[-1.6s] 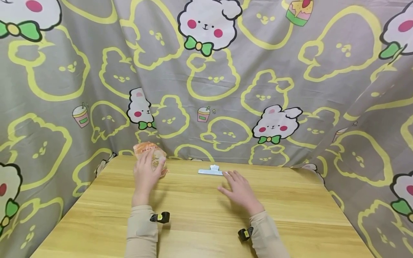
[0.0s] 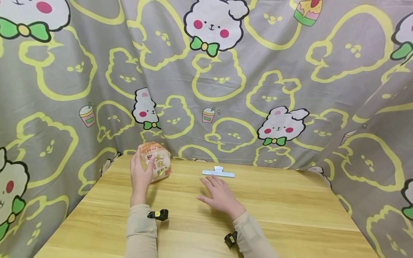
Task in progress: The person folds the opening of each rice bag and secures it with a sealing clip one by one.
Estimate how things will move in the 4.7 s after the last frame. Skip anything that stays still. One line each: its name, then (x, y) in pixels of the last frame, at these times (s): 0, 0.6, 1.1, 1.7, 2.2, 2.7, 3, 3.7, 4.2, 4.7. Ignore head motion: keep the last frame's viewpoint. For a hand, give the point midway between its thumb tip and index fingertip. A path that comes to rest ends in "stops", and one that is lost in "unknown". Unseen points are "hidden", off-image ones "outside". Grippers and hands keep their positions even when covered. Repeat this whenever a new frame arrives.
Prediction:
right hand: (199, 189) (193, 188) (188, 185) (185, 184) (186, 183) (184, 181) (183, 180) (179, 174) (180, 168) (181, 162)

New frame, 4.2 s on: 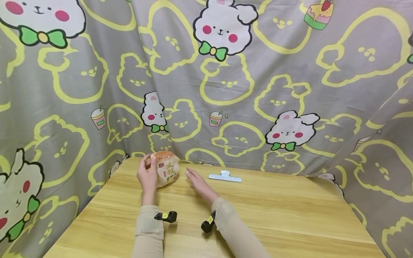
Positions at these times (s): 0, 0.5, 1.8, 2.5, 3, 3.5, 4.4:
orange and white rice bag: (166, 168) (166, 168) (166, 168) (166, 168) (167, 167) (168, 166) (176, 166)
left hand: (151, 156) (151, 156) (151, 156) (151, 156) (152, 155) (154, 155) (162, 154)
right hand: (186, 171) (188, 165) (186, 161) stops

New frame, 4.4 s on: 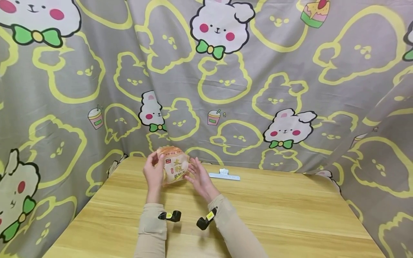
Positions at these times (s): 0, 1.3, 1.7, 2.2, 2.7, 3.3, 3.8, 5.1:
orange and white rice bag: (174, 166) (190, 166) (196, 167) (202, 169) (208, 172) (214, 173) (217, 176) (223, 187)
left hand: (160, 153) (177, 154) (184, 155) (191, 155) (198, 157) (204, 159) (207, 161) (213, 170)

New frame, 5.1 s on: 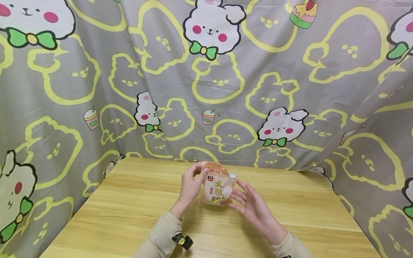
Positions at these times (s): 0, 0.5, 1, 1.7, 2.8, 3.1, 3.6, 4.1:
orange and white rice bag: (217, 184) (217, 189) stops
left hand: (207, 168) (208, 173) (209, 176) (210, 177) (210, 177) (210, 175) (211, 172) (211, 167)
right hand: (243, 183) (243, 187) (243, 189) (242, 190) (241, 192) (241, 192) (243, 190) (244, 185)

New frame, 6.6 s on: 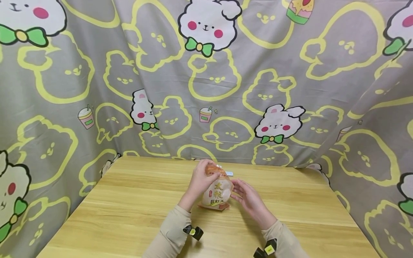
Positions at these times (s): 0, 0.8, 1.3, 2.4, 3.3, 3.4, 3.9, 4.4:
right hand: (234, 182) (234, 182) (234, 183) (233, 185) (230, 188) stops

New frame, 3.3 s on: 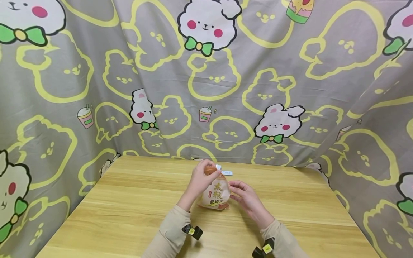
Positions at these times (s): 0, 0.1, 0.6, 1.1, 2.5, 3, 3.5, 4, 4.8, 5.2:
right hand: (229, 187) (229, 188) (229, 188) (228, 188) (228, 189) (228, 188) (226, 183) (221, 177) stops

